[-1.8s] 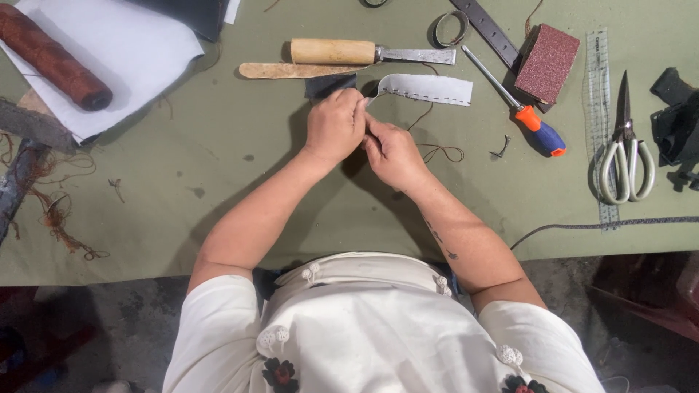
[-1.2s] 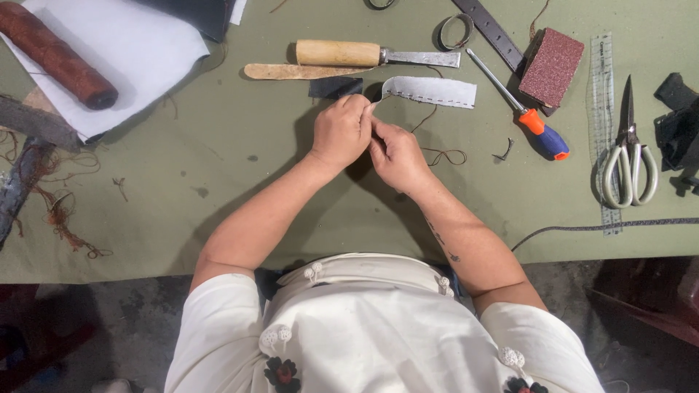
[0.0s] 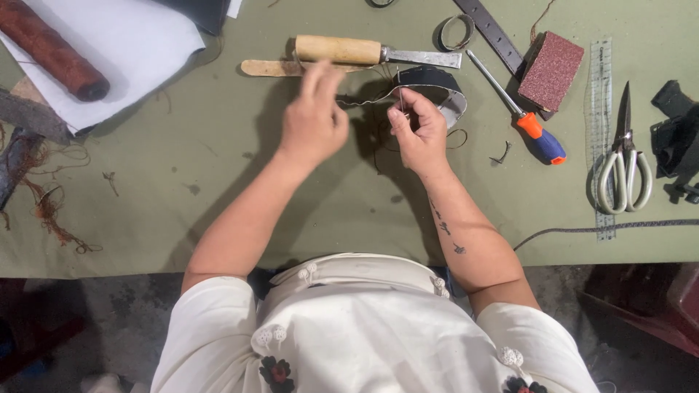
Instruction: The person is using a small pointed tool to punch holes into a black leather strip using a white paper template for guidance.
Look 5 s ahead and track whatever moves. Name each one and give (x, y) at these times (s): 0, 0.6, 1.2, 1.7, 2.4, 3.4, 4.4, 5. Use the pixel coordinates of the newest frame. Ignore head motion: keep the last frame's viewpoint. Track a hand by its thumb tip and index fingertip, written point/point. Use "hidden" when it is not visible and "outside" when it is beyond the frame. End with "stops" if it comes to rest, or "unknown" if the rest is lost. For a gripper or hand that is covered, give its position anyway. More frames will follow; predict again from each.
black leather strip with white backing: (421, 81) (397, 88) (399, 85) (390, 88) (379, 88) (424, 119) (385, 93) (386, 98)
wooden-handled awl: (405, 114) (392, 124) (393, 120) (389, 122) hidden hidden (382, 116) (383, 119)
long brown thread: (455, 138) (452, 142) (451, 141) (449, 143) hidden hidden (482, 121) (482, 121)
left hand: (332, 105)/(341, 74) (372, 109)/(369, 87) (377, 99)/(379, 86) (377, 70)/(376, 76) (583, 62)/(593, 67) outside (372, 103)/(375, 77) (369, 99)/(368, 95)
right hand: (393, 110)/(397, 92) (377, 120)/(377, 107) (380, 118)/(375, 109) (379, 121)/(373, 103) (377, 123)/(381, 143) (371, 128)/(393, 139) (378, 120)/(371, 103) (377, 122)/(370, 105)

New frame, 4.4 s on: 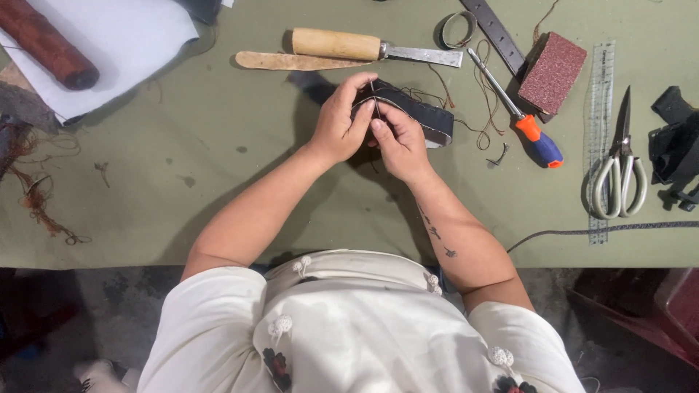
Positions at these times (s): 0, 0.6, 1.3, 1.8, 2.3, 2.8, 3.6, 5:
black leather strip with white backing: (382, 94) (383, 99) (384, 82) (382, 83) (378, 86) (375, 81) (366, 78) (377, 83)
wooden-handled awl: (379, 117) (379, 120) (375, 121) (374, 125) (377, 127) (383, 134) (375, 122) (387, 124)
left hand: (369, 103)/(372, 77) (366, 99)/(364, 95) (355, 85)/(354, 93) (357, 88)/(354, 96) (356, 91)/(354, 96) (355, 86)/(353, 93) (351, 82)/(349, 93) (360, 88)/(364, 92)
right hand: (375, 121)/(367, 103) (373, 123)/(367, 105) (370, 128)/(366, 95) (375, 133)/(363, 92) (381, 135)/(368, 96) (369, 130)/(363, 109) (367, 125)/(360, 99) (376, 124)/(374, 112)

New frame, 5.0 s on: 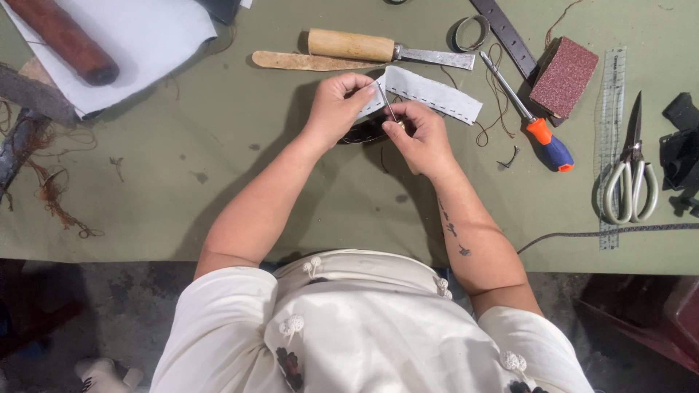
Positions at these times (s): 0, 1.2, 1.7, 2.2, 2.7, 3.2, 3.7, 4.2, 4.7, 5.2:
black leather strip with white backing: (390, 84) (342, 52) (124, 28) (203, 14) (359, 100) (376, 129) (422, 108) (380, 77) (395, 74) (396, 81)
wooden-handled awl: (399, 124) (474, 107) (487, 103) (477, 98) (411, 130) (409, 141) (474, 122) (441, 125) (464, 120) (393, 119)
long brown thread: (491, 120) (422, 56) (353, 65) (340, 79) (409, 82) (405, 87) (402, 92) (398, 96) (398, 96) (405, 104)
left hand: (373, 88)/(377, 92) (291, 36)/(297, 36) (25, 17)/(15, 5) (188, 33)/(180, 4) (347, 100)/(366, 91) (384, 129)/(391, 124) (381, 124)/(392, 108) (338, 73)/(333, 55) (367, 90)/(371, 67) (375, 86)/(376, 64)
right hand: (388, 124)/(386, 112) (480, 79)/(483, 64) (500, 74)/(502, 61) (495, 72)/(491, 54) (408, 111)/(400, 92) (401, 121)/(388, 107) (486, 91)/(508, 70) (448, 93)/(462, 67) (485, 86)/(523, 67) (384, 129)/(388, 89)

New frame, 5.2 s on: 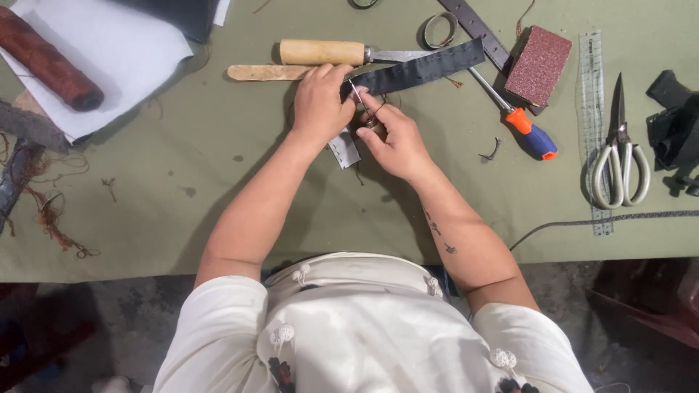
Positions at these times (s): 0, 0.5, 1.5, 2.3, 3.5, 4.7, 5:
black leather strip with white backing: (371, 83) (359, 80) (356, 85) (356, 86) (356, 83) (361, 79) (363, 77)
left hand: (352, 90)/(350, 69) (341, 79)/(347, 79) (343, 82)/(350, 80) (344, 92)/(356, 85) (345, 90)/(353, 84) stops

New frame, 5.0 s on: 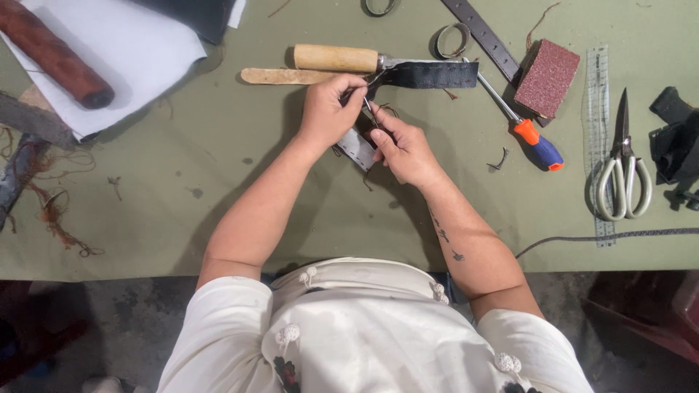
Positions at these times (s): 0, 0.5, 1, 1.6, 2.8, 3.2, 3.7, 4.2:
black leather strip with white backing: (377, 82) (380, 80) (383, 79) (385, 86) (399, 75) (393, 81) stops
wooden-handled awl: (378, 124) (376, 125) (377, 124) (379, 124) (411, 129) (406, 132) stops
long brown thread: (389, 110) (387, 109) (388, 108) hidden (349, 106) (354, 109) (396, 106) (220, 61)
left hand: (362, 90)/(368, 85) (369, 90)/(371, 92) (371, 95)/(374, 97) (373, 98)/(377, 104) (173, 23)/(176, 15) (328, 103)/(326, 103) (383, 131)/(386, 126) (55, 7)/outside
right hand: (375, 132)/(370, 104) (377, 126)/(371, 102) (378, 128)/(374, 103) (379, 127)/(375, 105) (413, 103)/(414, 82) (397, 111)/(407, 85) (402, 109)/(408, 84) (397, 111)/(403, 87)

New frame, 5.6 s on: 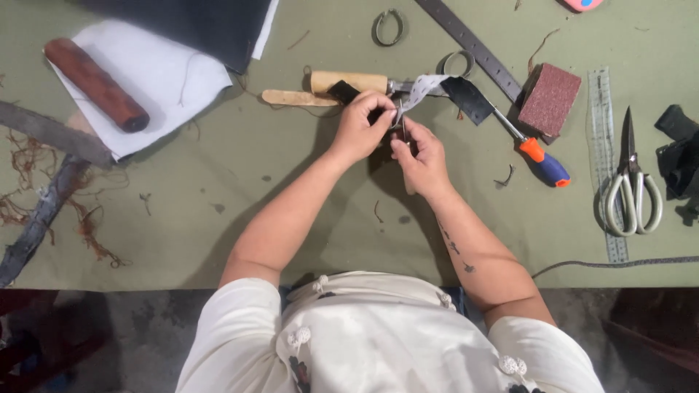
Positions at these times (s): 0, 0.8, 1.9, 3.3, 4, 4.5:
black leather strip with white backing: (410, 102) (403, 95) (415, 112) (410, 96) (406, 98) (399, 91)
wooden-handled awl: (407, 150) (400, 144) (418, 151) (404, 148) (399, 140) (395, 138)
left hand: (392, 110)/(393, 106) (385, 102)/(388, 99) (305, 69)/(314, 67) (389, 108)/(390, 104) (385, 109)/(384, 106) (377, 102)/(378, 110)
right hand: (396, 137)/(398, 114) (391, 144)/(391, 123) (418, 125)/(418, 105) (396, 141)/(399, 113) (394, 140)/(397, 110) (393, 139)/(392, 112)

